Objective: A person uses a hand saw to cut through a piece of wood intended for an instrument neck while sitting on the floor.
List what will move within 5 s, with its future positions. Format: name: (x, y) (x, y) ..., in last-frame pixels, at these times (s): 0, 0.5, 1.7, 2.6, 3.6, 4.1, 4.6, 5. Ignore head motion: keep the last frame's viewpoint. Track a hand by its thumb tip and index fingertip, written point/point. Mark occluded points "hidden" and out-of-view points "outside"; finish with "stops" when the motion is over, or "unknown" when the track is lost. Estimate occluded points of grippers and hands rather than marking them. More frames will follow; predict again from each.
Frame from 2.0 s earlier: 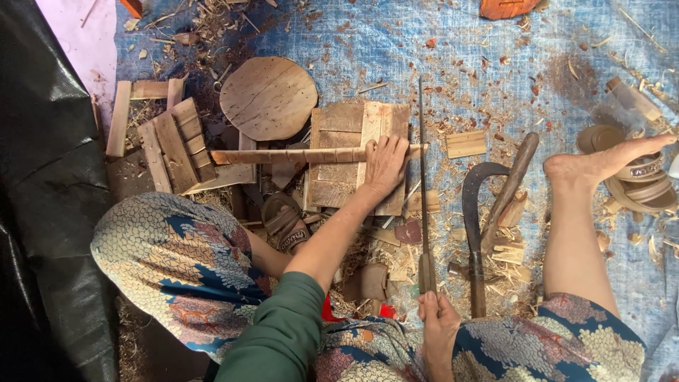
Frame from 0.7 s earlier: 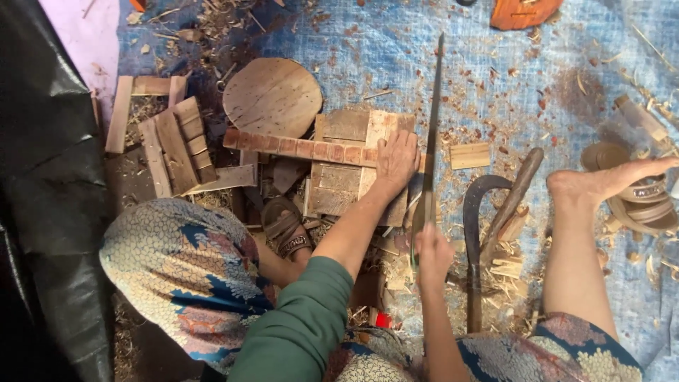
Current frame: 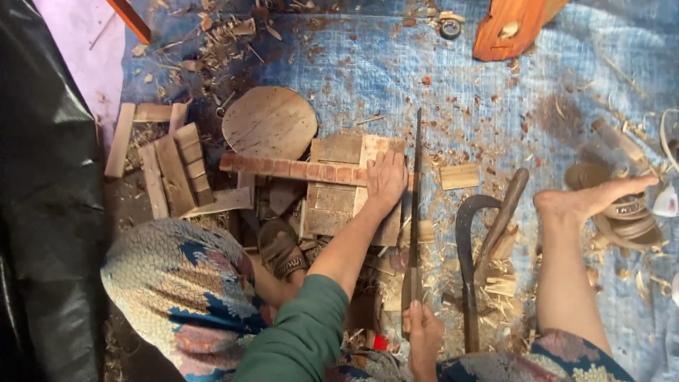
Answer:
hand saw with wooden handle: (414, 228) (415, 224) (414, 226) (414, 188) (414, 222) (415, 222) (413, 221) (417, 227)
right hand: (413, 306)/(404, 320) (409, 310)/(403, 309) (413, 303)/(403, 314) (414, 262)/(405, 281) (418, 298)/(411, 312) (418, 298)/(410, 313) (405, 317)/(404, 307) (425, 316)/(413, 315)

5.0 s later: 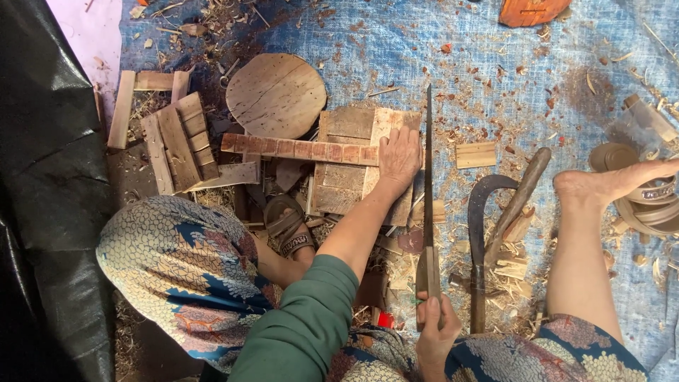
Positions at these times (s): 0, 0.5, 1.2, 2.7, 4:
hand saw with wooden handle: (429, 209) (430, 206) (427, 207) (431, 193) (429, 185)
right hand: (431, 300)/(419, 298) (431, 293)/(419, 299) (428, 297)/(420, 312) (437, 270)/(424, 279) (428, 258)/(420, 265)

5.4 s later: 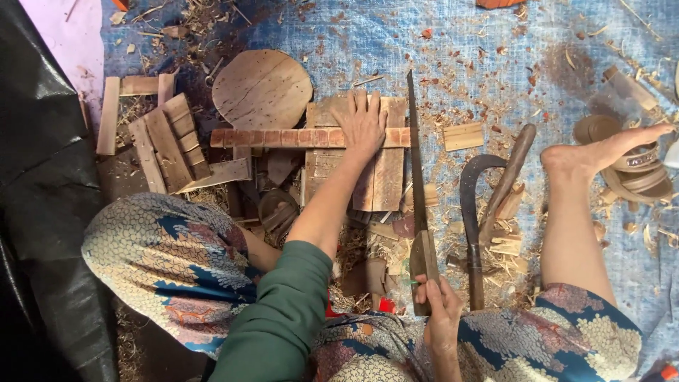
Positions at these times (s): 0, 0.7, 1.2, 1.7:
left hand: (383, 111)/(375, 92) (350, 105)/(341, 93) (308, 152)/(307, 158) (317, 171)/(290, 159)

